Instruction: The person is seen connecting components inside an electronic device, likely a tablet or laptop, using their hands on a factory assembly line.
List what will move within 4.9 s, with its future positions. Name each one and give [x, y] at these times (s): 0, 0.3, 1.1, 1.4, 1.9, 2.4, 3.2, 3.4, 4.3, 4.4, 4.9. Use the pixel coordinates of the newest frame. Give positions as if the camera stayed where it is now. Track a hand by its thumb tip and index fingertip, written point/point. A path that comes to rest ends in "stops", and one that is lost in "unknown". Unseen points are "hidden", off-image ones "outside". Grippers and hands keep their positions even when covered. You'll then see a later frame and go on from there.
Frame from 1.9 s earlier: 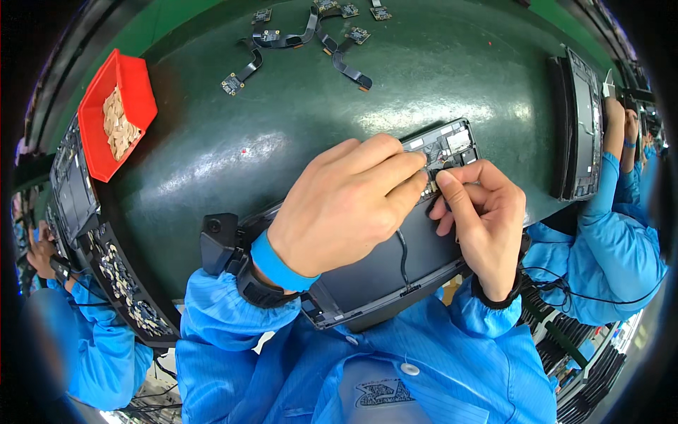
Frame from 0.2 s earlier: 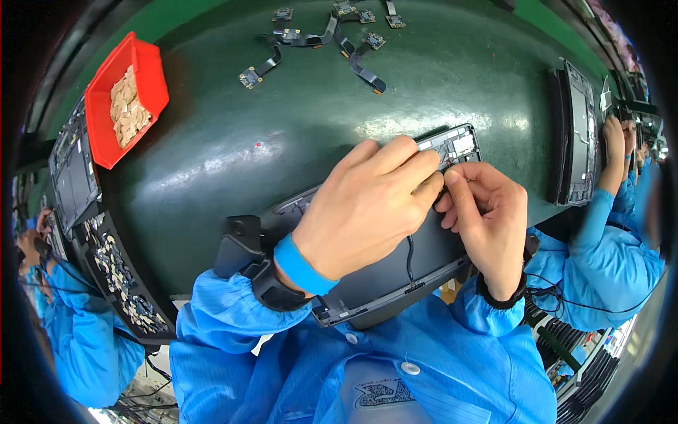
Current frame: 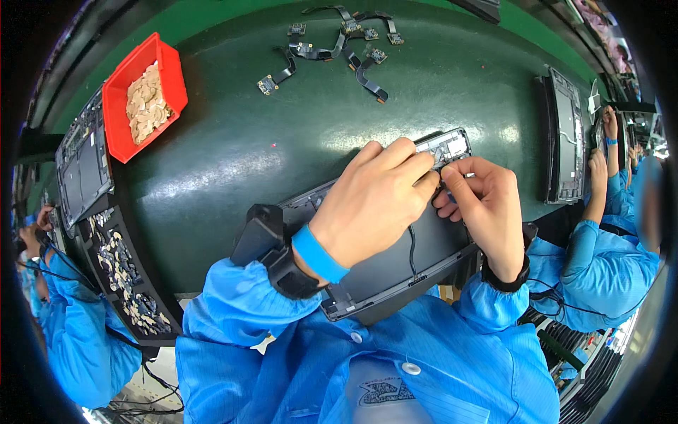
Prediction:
open tablet chassis: hidden hidden outside outside outside outside [548, 122] [570, 139] stops
black flex cable with small board: [443, 184] [445, 181] [475, 190] [464, 190] [506, 136] [476, 153] [547, 240] [562, 204] [483, 191] [471, 193] [470, 166]
left hand: [405, 198]/[427, 175] [409, 198]/[430, 176] [465, 215]/[481, 182] [454, 192]/[453, 155] outside outside [555, 74]/[545, 44] [592, 134]/[580, 113] [456, 229]/[455, 202] [458, 216]/[456, 192] [411, 178]/[439, 166]
right hand: [449, 171]/[445, 180] [448, 169]/[444, 174] [484, 190]/[470, 190] [485, 188]/[472, 182] [502, 150]/[497, 145] [480, 164]/[481, 159] [545, 246]/[547, 246] [555, 221]/[555, 223] [482, 202]/[480, 181] [471, 201]/[469, 181] [478, 173]/[479, 166]

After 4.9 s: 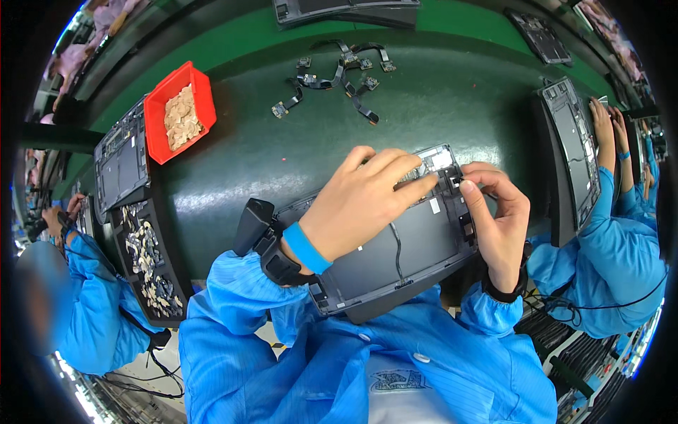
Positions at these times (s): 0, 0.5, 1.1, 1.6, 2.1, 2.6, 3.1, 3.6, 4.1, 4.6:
open tablet chassis: [383, 235] [383, 235] [383, 235] [383, 235] [383, 235] [383, 235] [383, 235] [383, 235] [383, 235] [384, 214]
black flex cable with small board: [456, 178] [442, 202] [436, 209] [435, 209] [434, 209] [432, 210] [465, 206] hidden hidden hidden
left hand: [400, 190]/[425, 179] [388, 200]/[415, 188] [390, 213]/[411, 192] [390, 213]/[411, 191] [391, 211]/[412, 192] [396, 209]/[417, 189] [442, 222]/[454, 201] [434, 221]/[453, 206] [434, 223]/[455, 206] [437, 282]/[435, 200]
right hand: [463, 184]/[465, 178] [439, 190]/[439, 188] [433, 191]/[432, 194] [432, 191]/[431, 194] [431, 191]/[429, 194] [432, 191]/[431, 195] [473, 186]/[468, 179] [493, 191]/[487, 184] [475, 202]/[468, 199] [455, 198]/[465, 194]

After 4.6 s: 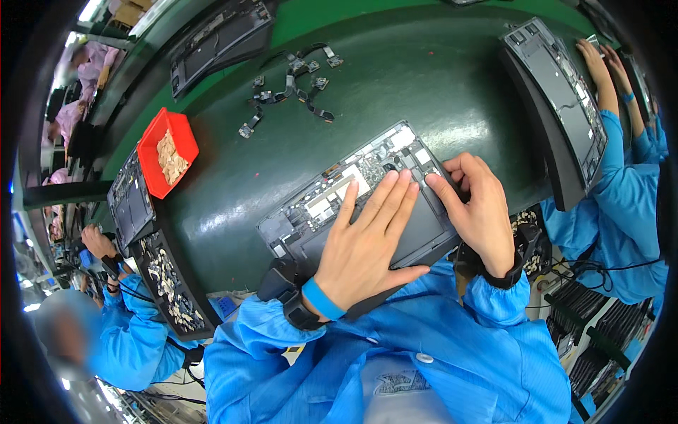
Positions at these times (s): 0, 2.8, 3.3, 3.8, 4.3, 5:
open tablet chassis: [360, 210] [152, 71] stops
open tablet chassis: [557, 95] [482, 123] [359, 186] stops
black flex cable with small board: hidden [174, 240] [167, 244] [211, 252] [273, 217] [270, 145]
left hand: [430, 271]/[411, 187] [174, 246]/[165, 236] [157, 247]/[158, 246] [194, 253]/[197, 239] [255, 223]/[240, 204] [157, 168]/[147, 159]
right hand: [436, 180]/[448, 174] [587, 96]/[583, 75] [461, 149]/[471, 116] [215, 261]/[209, 235] [275, 220]/[259, 201] [281, 149]/[271, 131]

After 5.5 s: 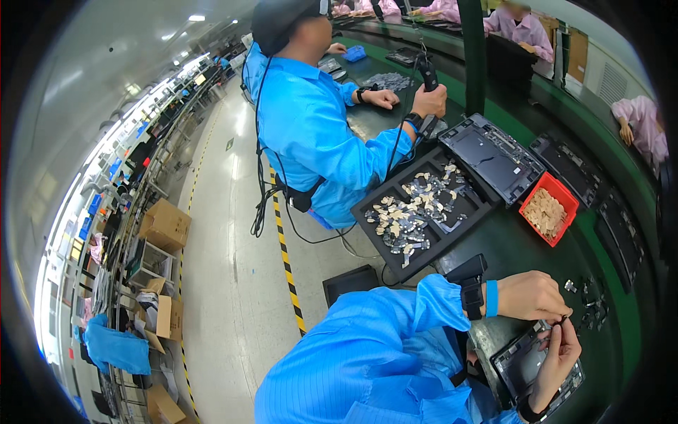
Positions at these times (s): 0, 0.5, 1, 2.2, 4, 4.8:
black flex cable with small board: [553, 323] [554, 317] [554, 309] [567, 317] [540, 397] [538, 397]
left hand: [555, 322]/[563, 313] [544, 332]/[549, 326] [553, 261]/[560, 250] [568, 314]/[558, 318] [525, 381]/[541, 385] [524, 382]/[542, 385]
right hand: [558, 324]/[558, 310] [548, 340]/[545, 329] [548, 329]/[553, 312] [572, 326]/[573, 309] [545, 396]/[541, 397] [543, 397]/[540, 398]

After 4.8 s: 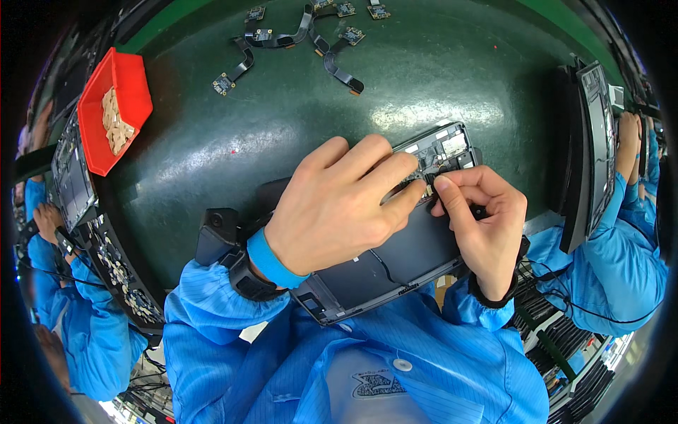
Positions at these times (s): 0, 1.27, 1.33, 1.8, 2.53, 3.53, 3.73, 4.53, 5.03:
open tablet chassis: [383, 233] [383, 233] [383, 233] [383, 233] [383, 233] [383, 233] [383, 233] [367, 216] [449, 218]
black flex cable with small board: [433, 195] [435, 196] [435, 196] [434, 196] [450, 200] hidden hidden hidden hidden
right hand: [441, 183]/[441, 184] [442, 185]/[442, 185] [442, 184]/[443, 184] [440, 184]/[440, 186] [478, 176]/[474, 157] [508, 186]/[503, 165] [495, 186]/[489, 171] [475, 191]/[483, 179] [593, 151]/[592, 115]

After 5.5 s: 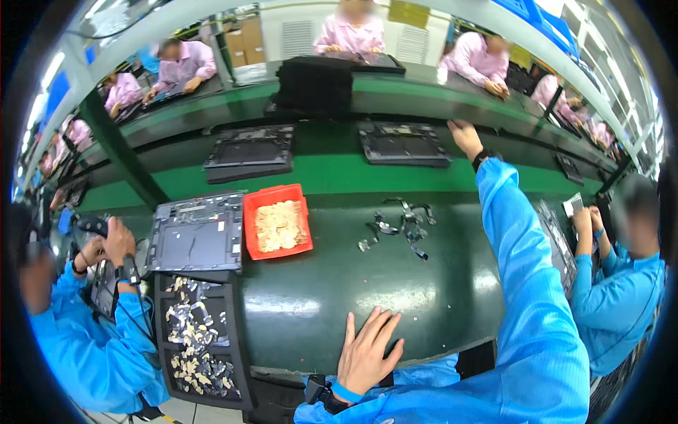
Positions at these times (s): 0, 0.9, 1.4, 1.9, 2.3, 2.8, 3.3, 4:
open tablet chassis: [556, 244] [542, 251] [536, 246] [414, 323] [393, 314] stops
black flex cable with small board: hidden hidden hidden hidden [203, 322] [332, 321] [383, 327] [374, 317]
left hand: [401, 343]/[398, 316] [392, 342]/[393, 327] [389, 343]/[387, 327] [282, 363]/[277, 362] [193, 313]/[186, 316] [318, 328]/[322, 313] [370, 321]/[370, 308] [365, 322]/[364, 310]
right hand: [446, 121]/[448, 121] [565, 257]/[563, 273] [559, 262]/[550, 266] [464, 276]/[464, 279] [462, 265]/[457, 250] [372, 340]/[366, 315] [384, 327]/[372, 317] [380, 319]/[366, 307]

